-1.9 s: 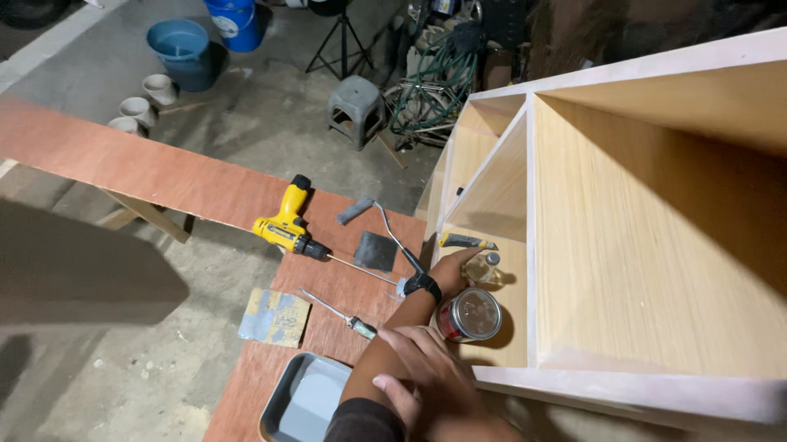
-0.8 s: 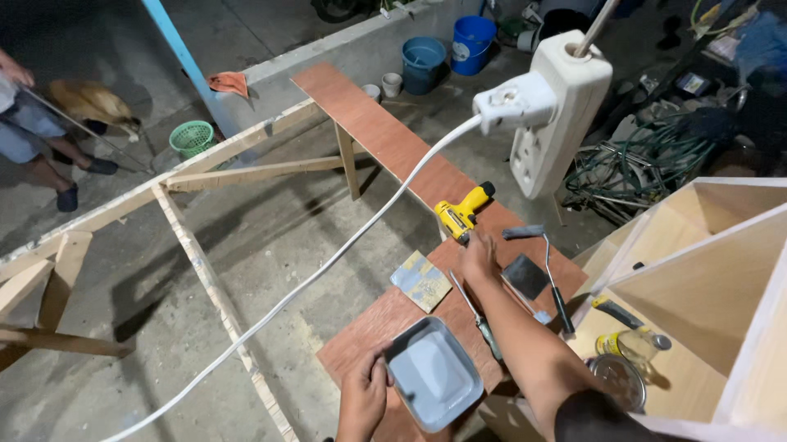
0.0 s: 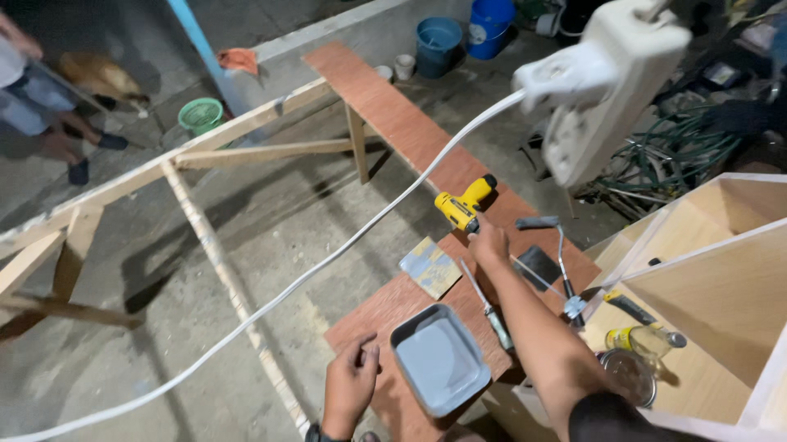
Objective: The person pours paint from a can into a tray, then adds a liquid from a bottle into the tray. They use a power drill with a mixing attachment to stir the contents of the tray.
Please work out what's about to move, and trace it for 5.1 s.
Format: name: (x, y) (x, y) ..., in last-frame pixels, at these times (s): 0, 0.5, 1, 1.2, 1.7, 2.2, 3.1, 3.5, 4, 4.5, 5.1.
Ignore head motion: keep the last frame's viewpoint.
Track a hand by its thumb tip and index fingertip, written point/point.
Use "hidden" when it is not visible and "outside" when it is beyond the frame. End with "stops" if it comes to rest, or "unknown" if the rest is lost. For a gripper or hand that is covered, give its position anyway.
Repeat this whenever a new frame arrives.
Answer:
yellow power drill with mixing attachment: (461, 211) (332, 363) outside outside outside outside outside outside outside outside outside
gray paint tray: (439, 360) (439, 360) (439, 360) (439, 360) (439, 360) (440, 349) (341, 345) (318, 349) (304, 353) (309, 352) (312, 351)
left hand: (374, 349)/(378, 336) (346, 400)/(331, 335) (370, 428)/(375, 419) (388, 414)/(395, 415) (415, 389)/(415, 402) (404, 359)/(392, 369) (308, 376)/(300, 394) (284, 381)/(274, 388) (270, 394)/(266, 372) (276, 396)/(266, 372) (277, 395)/(265, 374)
right hand: (471, 235)/(479, 212) (375, 371)/(353, 338) (356, 436)/(342, 408) outside/(397, 414) outside/(499, 440) outside/(562, 435) outside outside outside outside outside

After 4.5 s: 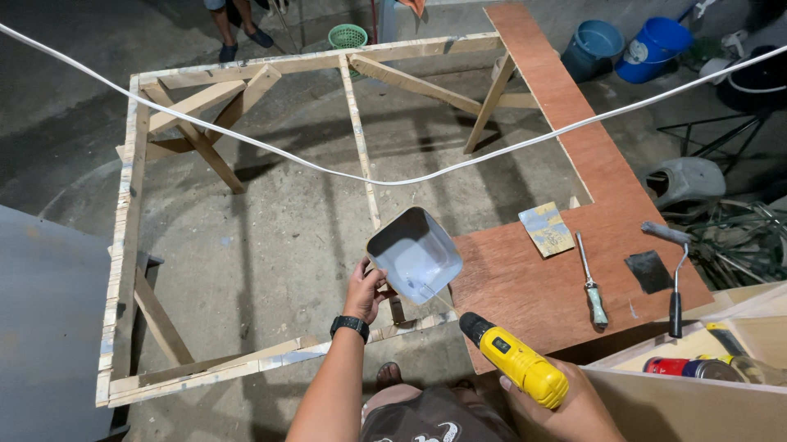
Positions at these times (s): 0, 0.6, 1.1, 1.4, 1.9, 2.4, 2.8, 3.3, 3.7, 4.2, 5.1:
yellow power drill with mixing attachment: (516, 361) (515, 362) (517, 361) (526, 356) (529, 354) (534, 351) (535, 352) (531, 350) (531, 341) (518, 288) (492, 279)
gray paint tray: (414, 254) (417, 255) (418, 258) (422, 264) (427, 267) (421, 260) (422, 260) (424, 265) (429, 274) stops
left hand: (385, 272)/(376, 254) (386, 271)/(373, 256) (386, 272)/(377, 258) (392, 276)/(387, 277) (393, 274)/(389, 281) (391, 272)/(380, 250) (389, 270)/(384, 264) (391, 269)/(389, 264) (396, 276)/(398, 268) stops
right hand: (504, 385)/(518, 387) (502, 386)/(520, 390) (503, 386)/(520, 389) (510, 380)/(528, 388) (512, 379)/(529, 385) (517, 375)/(526, 374) (516, 375)/(529, 377) (518, 376)/(535, 384) (513, 364)/(530, 370) (507, 319)/(520, 302) (488, 312)/(506, 298)

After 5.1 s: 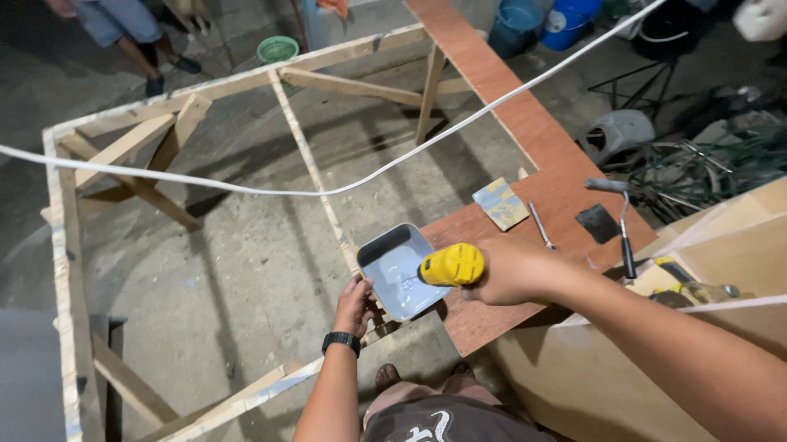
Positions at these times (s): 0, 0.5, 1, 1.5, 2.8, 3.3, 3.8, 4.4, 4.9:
yellow power drill with mixing attachment: (453, 265) (451, 255) (434, 251) (430, 264) (459, 278) (471, 267) (462, 253) (450, 262) (472, 260)
gray paint tray: (403, 270) (408, 276) (411, 278) (401, 270) (394, 256) (398, 262) (409, 268) (405, 267) (403, 266)
right hand: (454, 298)/(470, 280) (456, 283)/(469, 266) (439, 287)/(457, 261) (442, 296)/(454, 272) (470, 304)/(488, 290) (479, 298)/(498, 281) (473, 279)/(490, 266) (458, 289)/(473, 268) (473, 292)/(493, 280)

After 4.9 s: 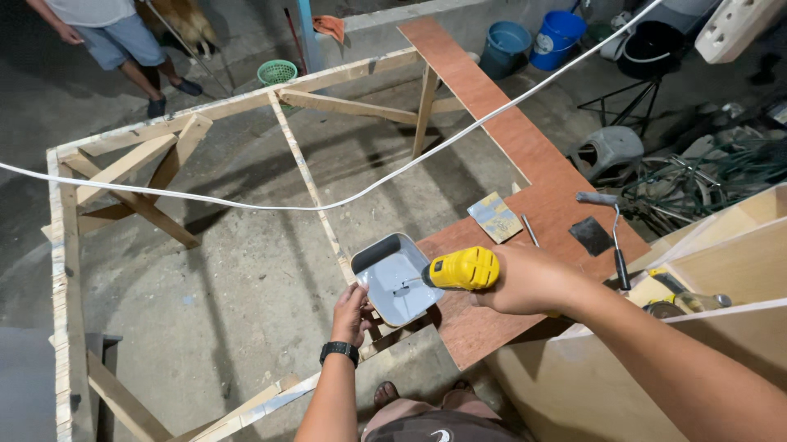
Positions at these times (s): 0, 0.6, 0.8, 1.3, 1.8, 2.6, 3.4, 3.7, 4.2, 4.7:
yellow power drill with mixing attachment: (464, 269) (478, 267) (480, 268) (478, 278) (478, 282) (470, 285) (478, 288) (467, 297) (448, 285) (441, 263)
gray paint tray: (398, 279) (407, 279) (405, 274) (395, 264) (402, 268) (393, 264) (391, 262) (391, 263) (396, 267) (401, 275)
left hand: (368, 283)/(358, 282) (383, 288)/(367, 272) (380, 286)/(364, 268) (371, 279)/(356, 266) (376, 281)/(361, 269) (369, 283)/(353, 270) (365, 282)/(354, 272) (366, 282)/(354, 272) (374, 283)/(360, 275) (377, 288)/(363, 279)
right hand: (465, 300)/(485, 288) (489, 300)/(501, 286) (491, 300)/(503, 288) (492, 310)/(510, 294) (492, 315)/(506, 295) (479, 314)/(492, 297) (492, 320)/(508, 303) (478, 323)/(493, 308) (460, 313)/(472, 297) (449, 289)/(468, 275)

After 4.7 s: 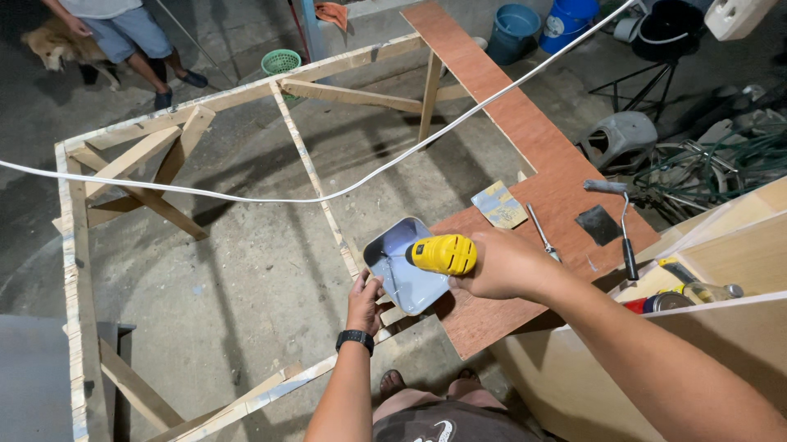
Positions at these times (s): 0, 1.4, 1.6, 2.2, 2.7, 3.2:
yellow power drill with mixing attachment: (443, 254) (476, 275) (474, 281) (448, 271) (427, 256) (461, 246)
right hand: (450, 281)/(470, 266) (489, 303)/(502, 288) (482, 309)/(500, 294) (451, 296)/(468, 280) (434, 287)/(450, 263) (472, 278)/(486, 263)

